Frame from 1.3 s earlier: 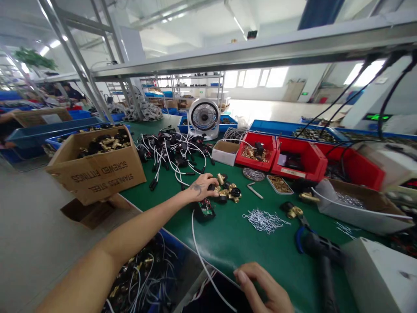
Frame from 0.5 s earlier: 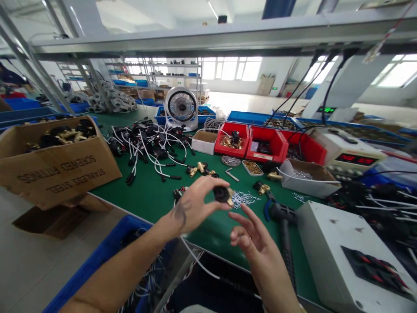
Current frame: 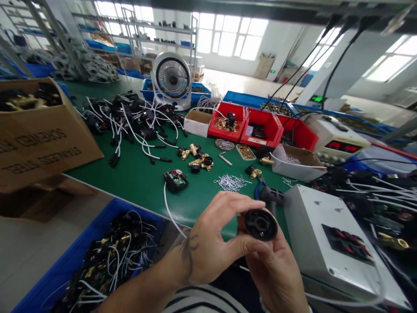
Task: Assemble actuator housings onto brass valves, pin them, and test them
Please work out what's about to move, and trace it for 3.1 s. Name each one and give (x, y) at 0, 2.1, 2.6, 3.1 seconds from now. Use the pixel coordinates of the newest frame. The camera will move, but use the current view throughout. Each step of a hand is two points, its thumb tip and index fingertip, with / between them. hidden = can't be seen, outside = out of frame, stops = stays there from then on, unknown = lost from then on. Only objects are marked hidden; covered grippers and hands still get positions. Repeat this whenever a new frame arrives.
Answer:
brass valve with black collar: (261, 226) (235, 238) (234, 235) (248, 238)
black actuator housing with white cable: (175, 181) (219, 187) (224, 188) (234, 198)
left hand: (268, 245)/(267, 205) (201, 157)/(227, 163) (206, 168)/(228, 162) (251, 200)/(247, 167)
right hand: (261, 237)/(256, 210) (244, 245)/(233, 220) (242, 243)/(232, 219) (243, 244)/(240, 220)

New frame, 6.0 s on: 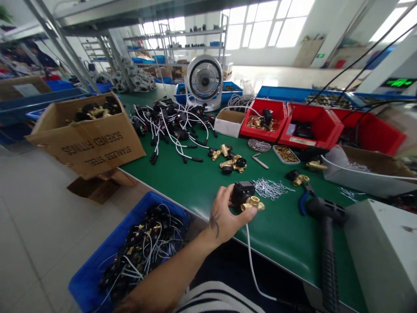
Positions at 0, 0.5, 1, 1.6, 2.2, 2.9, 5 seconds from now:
brass valve with black collar: (251, 204) (253, 204) (243, 197) (252, 208) (277, 242) (268, 245) (263, 230)
black actuator housing with white cable: (242, 192) (242, 193) (234, 188) (241, 193) (264, 214) (262, 221) (257, 212)
small metal cotter pin: hidden hidden hidden hidden (285, 224) (267, 226) hidden
left hand: (255, 209)/(244, 188) (256, 209)/(243, 189) (244, 200)/(236, 185) (254, 212)/(241, 185) (284, 256)/(262, 194) (273, 254)/(269, 206) (271, 242)/(264, 200)

